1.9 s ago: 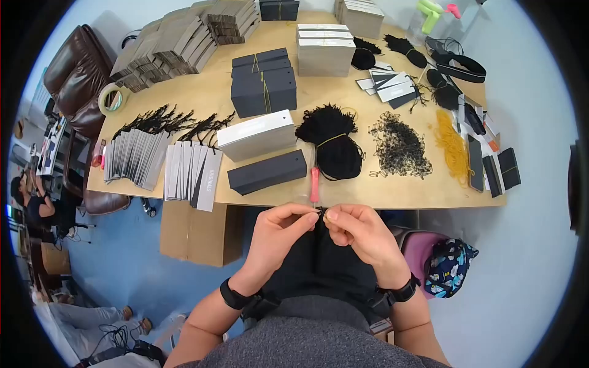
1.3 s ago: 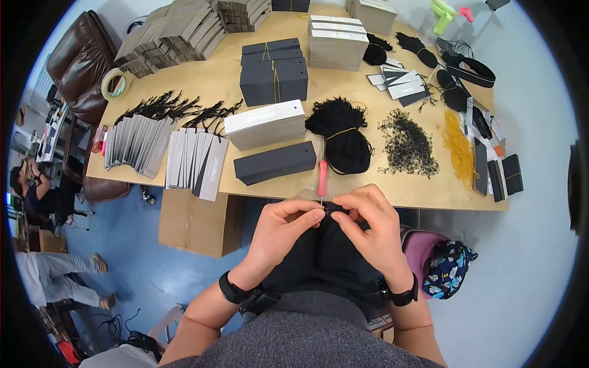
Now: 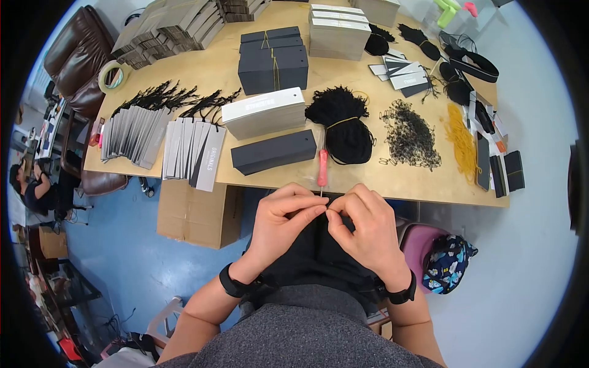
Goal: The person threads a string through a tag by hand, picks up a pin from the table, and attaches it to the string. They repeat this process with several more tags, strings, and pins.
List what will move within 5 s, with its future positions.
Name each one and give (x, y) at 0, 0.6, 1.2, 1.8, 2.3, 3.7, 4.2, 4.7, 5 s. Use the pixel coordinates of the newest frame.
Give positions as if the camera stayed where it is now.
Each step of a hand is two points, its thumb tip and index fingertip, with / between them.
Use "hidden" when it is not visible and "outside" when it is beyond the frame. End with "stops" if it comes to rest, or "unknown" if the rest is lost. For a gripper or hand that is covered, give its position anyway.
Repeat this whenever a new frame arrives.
black string: (327, 208) (325, 212) (325, 212) (325, 207) (336, 209) (333, 209) (342, 214) (340, 220) (356, 220)
light grey tag: (263, 104) (263, 104) (263, 104) (263, 104) (263, 104) (274, 100) (281, 133) (284, 140) (299, 200)
left hand: (321, 208)/(324, 198) (318, 213)/(324, 210) (319, 215)/(319, 212) (318, 213)/(321, 206) (314, 209)/(320, 204) (273, 109)/(282, 86) (282, 140)/(281, 118) (284, 150)/(283, 129) (301, 209)/(304, 188)
right hand: (333, 214)/(340, 212) (338, 214)/(333, 201) (332, 216)/(333, 210) (331, 213)/(337, 209) (352, 211)/(359, 207) (331, 220)/(337, 220) (340, 222)/(345, 223) (338, 228)/(345, 229) (352, 225)/(357, 228)

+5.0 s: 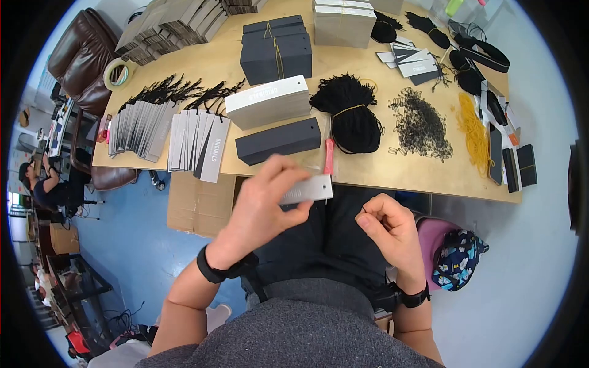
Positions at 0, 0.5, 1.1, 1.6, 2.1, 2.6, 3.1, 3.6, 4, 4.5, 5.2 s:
black string: (362, 212) (341, 215) (330, 202) (325, 227) (321, 227) (312, 223) (317, 221) (353, 208) hidden hidden hidden
light grey tag: (304, 190) (315, 204) (315, 199) (311, 222) (308, 224) (295, 225) (296, 222) (295, 228) (212, 164) (218, 130) (184, 130)
left hand: (305, 200)/(308, 177) (312, 213)/(315, 197) (320, 210)/(323, 196) (313, 227)/(321, 218) (308, 229)/(318, 219) (305, 222)/(314, 215) (306, 217)/(314, 209) (297, 231)/(313, 209) (202, 173)/(205, 125) (213, 148)/(214, 113) (177, 131)/(176, 107)
right hand: (358, 217)/(363, 220) (340, 224)/(345, 226) (339, 208)/(343, 213) (327, 232)/(326, 237) (332, 217)/(330, 204) (336, 221)/(338, 232) (316, 229)/(320, 220) (386, 189)/(380, 196) (351, 207)/(338, 198) (346, 226)/(338, 218) (279, 95)/(276, 88)

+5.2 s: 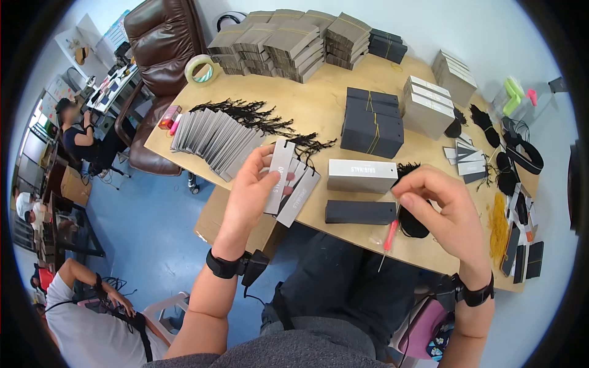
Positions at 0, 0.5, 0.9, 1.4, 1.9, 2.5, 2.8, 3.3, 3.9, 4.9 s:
light grey tag: (280, 170) (301, 175) (300, 176) (286, 167) (280, 172) (274, 191) (258, 222) (249, 254) (264, 281) (254, 308)
grey tag with black string: (299, 197) (299, 197) (299, 197) (299, 197) (299, 197) (290, 196) (284, 231) (271, 284) (274, 280) (267, 303)
left hand: (279, 172)/(281, 147) (308, 194)/(296, 164) (303, 196)/(290, 168) (292, 186)/(274, 163) (287, 191)/(277, 169) (280, 210)/(273, 184) (276, 241)/(274, 214) (254, 238)/(265, 246) (281, 302)/(285, 268) (269, 323)/(275, 319)
right hand: (405, 198)/(402, 190) (398, 222)/(394, 217) (399, 260)/(399, 251) (392, 277)/(391, 269) (380, 280)/(378, 273) (299, 212)/(291, 201) (293, 230)/(288, 227) (285, 280)/(276, 270) (285, 253)/(267, 260) (288, 308)/(276, 294)

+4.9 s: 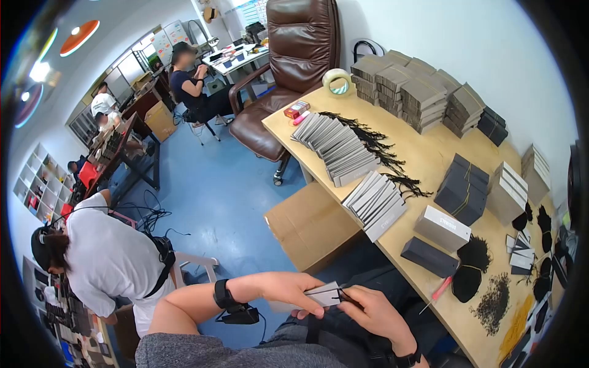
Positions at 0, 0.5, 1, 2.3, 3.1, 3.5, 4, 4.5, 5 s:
light grey tag: (313, 296) (301, 276) (411, 167) hidden hidden hidden hidden hidden hidden
grey tag with black string: (322, 298) (308, 277) (410, 168) hidden hidden hidden hidden hidden hidden
fanned bunch of strung tags: (375, 204) (375, 204) (375, 204) (376, 175) stops
black string: hidden hidden hidden hidden (457, 292) (459, 297) (432, 320) (441, 308) (426, 328)
left hand: (321, 314)/(323, 314) (318, 277)/(324, 276) (413, 176)/(410, 153) (373, 192)/(359, 158) (396, 276)/(409, 272) (431, 318)/(439, 317) (444, 304)/(446, 314) (436, 311)/(439, 320) (424, 327)/(423, 336)
right hand: (341, 309)/(338, 292) (373, 289)/(372, 287) (422, 321)/(430, 305) (404, 335)/(410, 325) (457, 301)/(463, 293) (454, 308)/(461, 303) (403, 351)/(409, 344) (392, 351)/(401, 344) (431, 331)/(436, 324)

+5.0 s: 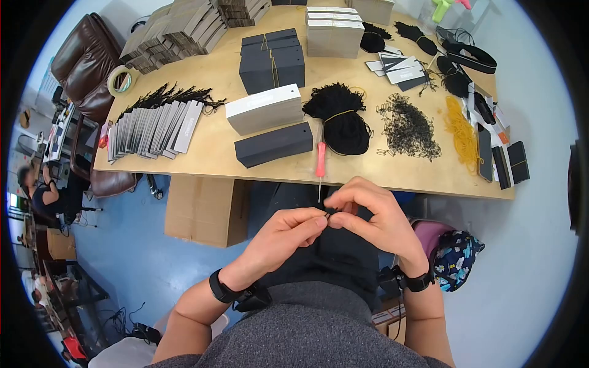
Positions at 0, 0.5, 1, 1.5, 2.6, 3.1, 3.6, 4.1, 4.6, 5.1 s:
black string: (328, 215) (326, 212) (326, 214) (317, 195) (311, 179) (289, 181) (281, 199) (312, 209) stops
small black safety pin: hidden hidden (380, 152) (382, 148) (310, 169) (272, 173) (266, 197) (304, 207) stops
left hand: (322, 217)/(337, 224) (319, 219)/(325, 216) (320, 218)/(323, 214) (311, 195)/(311, 191) (301, 180)/(304, 179) (279, 185)/(285, 183) (271, 204)/(279, 201) (303, 213)/(306, 204) (305, 207)/(312, 205) (309, 216)/(315, 216)
right hand: (337, 215)/(334, 204) (332, 216)/(333, 210) (335, 217)/(335, 207) (387, 155)/(389, 153) (321, 173)/(327, 175) (295, 184)/(300, 172) (300, 187)/(300, 180) (314, 217)/(322, 213) (325, 209)/(325, 197) (322, 220)/(321, 208)

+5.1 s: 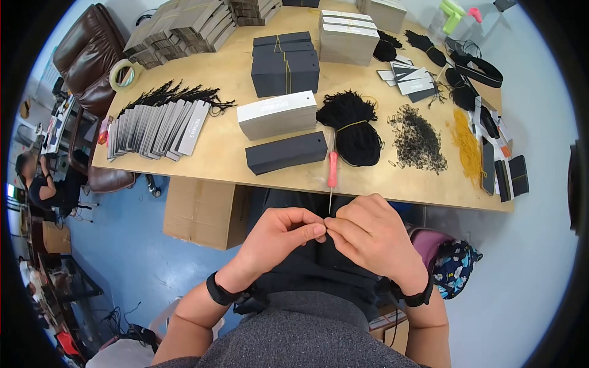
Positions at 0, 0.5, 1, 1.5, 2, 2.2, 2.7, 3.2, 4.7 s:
black string: (326, 226) (321, 221) (326, 215) (347, 211) (347, 203) (357, 206) (354, 222) (349, 233) (340, 232)
small black safety pin: (324, 220) (324, 218) (323, 216) (312, 212) hidden hidden hidden hidden hidden
light grey tag: (276, 106) (276, 106) (276, 106) (276, 106) (276, 106) (286, 105) (297, 129) (296, 145) (316, 216)
left hand: (323, 229)/(327, 229) (313, 221)/(315, 220) (314, 218)/(322, 215) (300, 215)/(305, 212) (335, 205)/(342, 193) (294, 107)/(299, 82) (293, 136)/(295, 111) (300, 151)/(298, 132) (316, 222)/(320, 201)
right hand: (336, 233)/(336, 222) (327, 228)/(332, 219) (336, 217)/(342, 213) (384, 214)/(388, 212) (347, 210)/(348, 212) (360, 208)/(360, 210) (355, 226)/(359, 228) (350, 236)/(353, 237) (341, 235)/(344, 236)

